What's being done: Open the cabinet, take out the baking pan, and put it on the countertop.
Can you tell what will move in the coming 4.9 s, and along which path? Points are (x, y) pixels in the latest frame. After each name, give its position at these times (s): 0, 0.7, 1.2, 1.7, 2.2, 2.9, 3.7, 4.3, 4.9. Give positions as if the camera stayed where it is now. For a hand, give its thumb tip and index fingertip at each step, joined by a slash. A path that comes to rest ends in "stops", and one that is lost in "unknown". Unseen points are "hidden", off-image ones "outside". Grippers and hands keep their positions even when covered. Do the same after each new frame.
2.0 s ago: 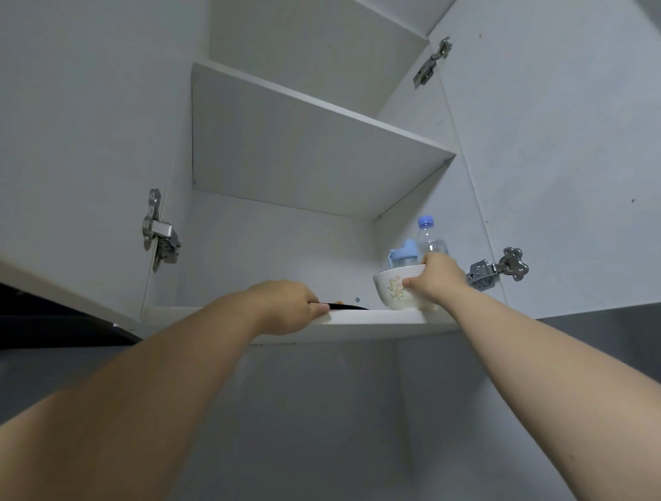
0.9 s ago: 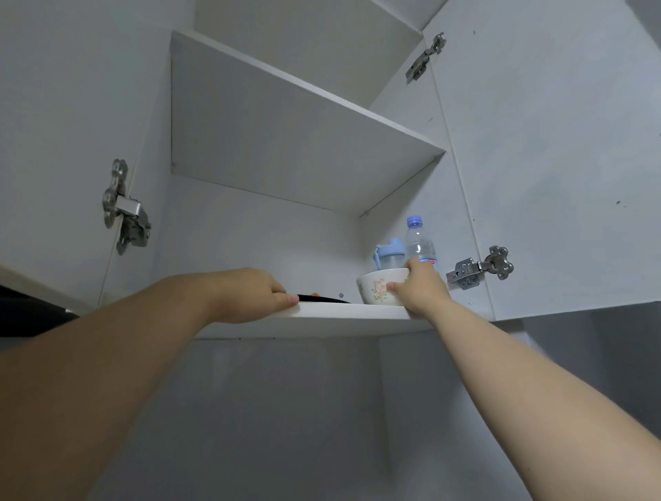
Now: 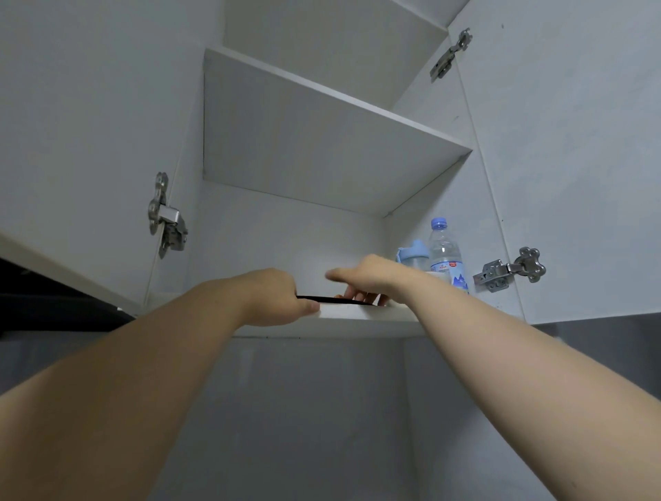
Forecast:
black round baking pan: (322, 300) (322, 300) (322, 300) (322, 300) (330, 301) (322, 293) (309, 294) (276, 284) (327, 254)
wire whisk with orange handle: (346, 296) (373, 272) (410, 268) (417, 270) (431, 266) stops
left hand: (316, 301)/(284, 312) (317, 294)/(276, 312) (317, 292)/(281, 311) (319, 295)/(283, 311) (320, 295)/(279, 305) (315, 276)/(287, 287) (309, 264)/(271, 288) (236, 240)/(236, 287) (277, 252)/(289, 246)
right hand: (328, 275)/(346, 301) (369, 269)/(410, 268) (440, 253)/(445, 257) (444, 261)/(446, 263) (410, 246)/(409, 243) (430, 286)/(419, 296) (359, 278)/(348, 312) (357, 291)/(338, 287) (406, 257)/(375, 257)

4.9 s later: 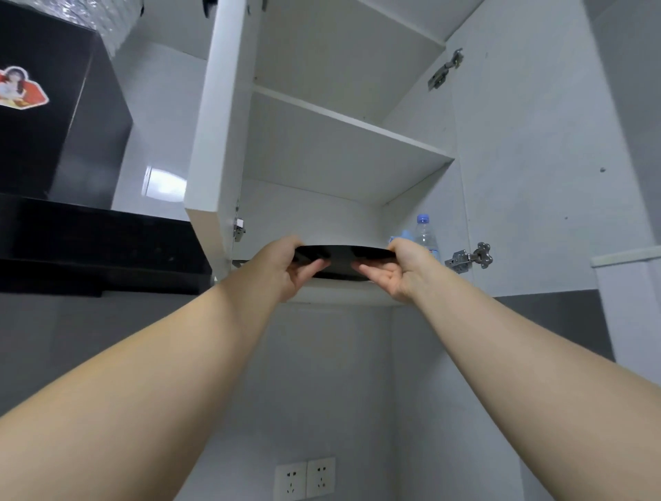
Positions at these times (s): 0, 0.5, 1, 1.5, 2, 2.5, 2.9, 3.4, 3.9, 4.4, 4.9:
black round baking pan: (339, 260) (361, 252) (409, 285) (423, 401) outside hidden hidden hidden hidden hidden hidden
left hand: (309, 253)/(317, 251) (328, 250)/(340, 241) (356, 288)/(374, 271) (345, 422)/(352, 389) outside unknown
right hand: (382, 258)/(366, 255) (423, 256)/(405, 250) (487, 295)/(459, 274) (529, 439)/(484, 416) outside unknown

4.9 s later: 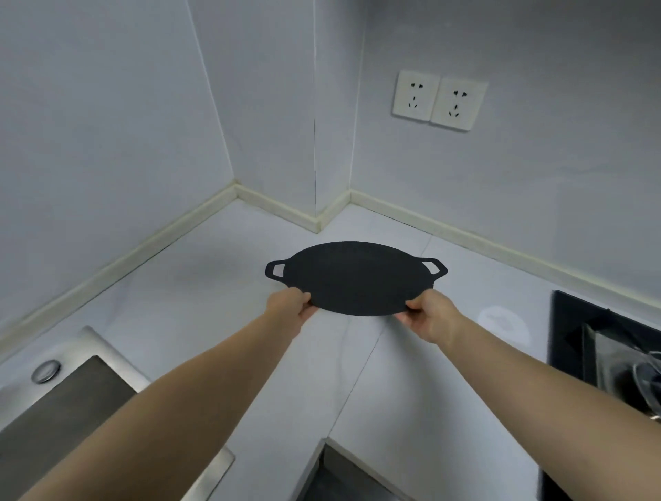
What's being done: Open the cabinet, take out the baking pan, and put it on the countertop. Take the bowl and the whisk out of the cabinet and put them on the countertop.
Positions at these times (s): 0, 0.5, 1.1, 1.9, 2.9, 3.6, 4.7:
black round baking pan: (357, 277) (354, 278) (352, 288) (351, 294) (350, 295) (350, 295) hidden
left hand: (307, 299)/(309, 289) (308, 302)/(308, 294) (308, 309)/(312, 300) (301, 318)/(302, 323) (445, 293)/(450, 265) unknown
right hand: (410, 312)/(402, 287) (401, 314)/(396, 293) (401, 321)/(396, 314) (399, 334)/(400, 336) (517, 302)/(508, 278) unknown

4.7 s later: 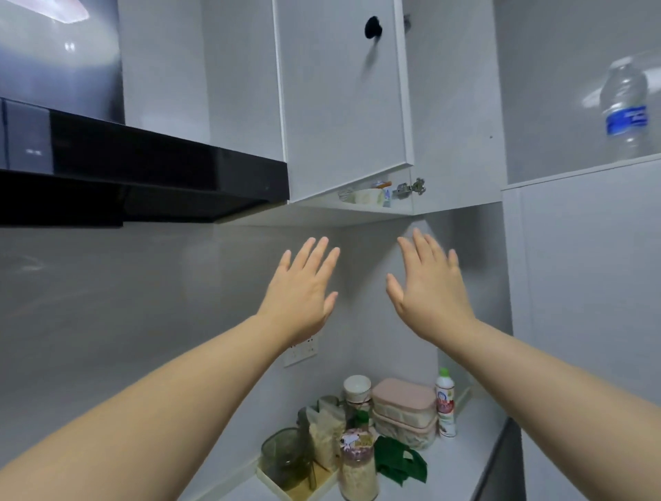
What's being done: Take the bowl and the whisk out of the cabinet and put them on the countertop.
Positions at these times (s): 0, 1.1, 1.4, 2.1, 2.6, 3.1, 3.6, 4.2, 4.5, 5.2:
white floral bowl: (368, 197) (368, 197) (368, 197) (368, 197) (368, 197) (368, 197) (368, 197) (369, 198) (366, 182) (352, 181)
wire whisk with orange handle: (380, 186) (380, 186) (380, 186) (382, 187) (381, 187) (394, 156) (387, 181) (384, 187) (397, 196) (388, 196)
left hand: (337, 286)/(336, 241) (376, 224)/(375, 199) (361, 204)/(362, 183) (369, 190)/(357, 173) (368, 190)/(356, 176) (360, 187)/(351, 175) (360, 190)/(355, 175) (359, 192)/(352, 181) (349, 177)/(338, 175) (347, 172)/(339, 186)
right hand: (389, 272)/(403, 234) (405, 215)/(412, 199) (401, 204)/(408, 195) (381, 179)/(383, 183) (380, 186)/(380, 187) (392, 134)/(390, 136) (375, 184)/(377, 183) (372, 197)/(382, 192) (372, 182)/(378, 176) (361, 179)/(368, 173)

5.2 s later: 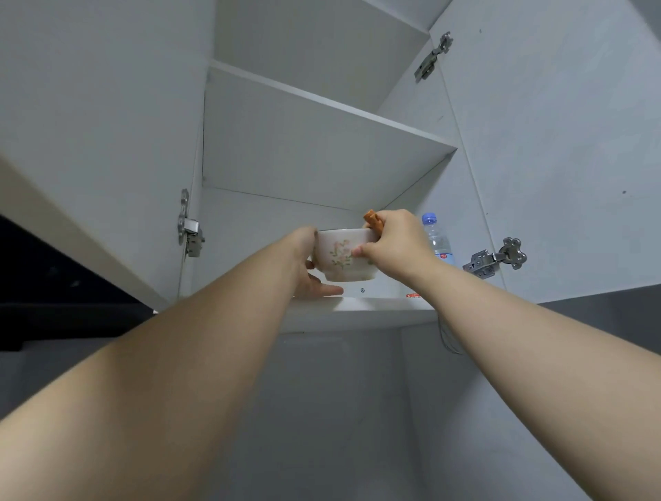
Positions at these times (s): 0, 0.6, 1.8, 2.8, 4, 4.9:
white floral bowl: (346, 254) (347, 258) outside hidden hidden hidden
wire whisk with orange handle: (411, 277) (440, 297) outside hidden hidden hidden
left hand: (328, 240)/(323, 266) (332, 229)/(331, 257) outside unknown
right hand: (352, 249)/(364, 236) (357, 252)/(377, 243) outside unknown

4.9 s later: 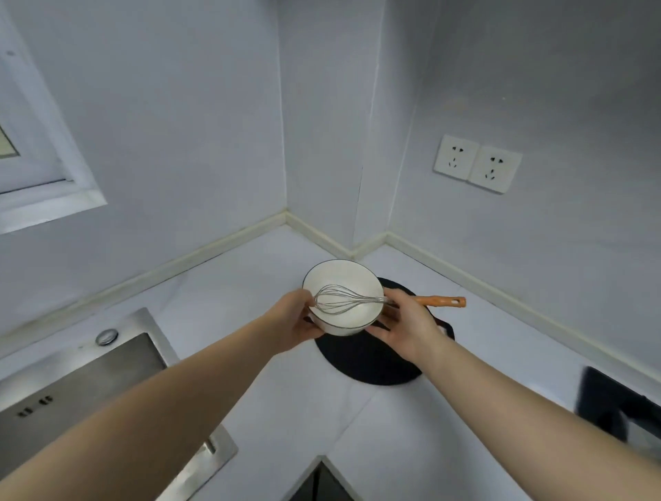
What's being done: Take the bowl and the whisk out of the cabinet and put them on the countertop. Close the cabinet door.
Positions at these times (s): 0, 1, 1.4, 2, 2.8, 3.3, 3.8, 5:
white floral bowl: (343, 296) (309, 268) (310, 270) (309, 269) (302, 261) (302, 261) (302, 261) hidden
wire whisk with orange handle: (386, 301) (330, 254) (332, 257) (329, 259) (339, 259) (339, 259) (339, 259) hidden
left hand: (312, 308)/(322, 302) (287, 266)/(293, 262) (289, 268)/(294, 264) (290, 265)/(279, 259) (343, 244)/(343, 216) (495, 231)/(516, 165) unknown
right hand: (378, 292)/(372, 290) (326, 251)/(324, 251) (326, 255)/(326, 255) (326, 258)/(325, 261) (367, 247)/(376, 227) (544, 238)/(584, 190) unknown

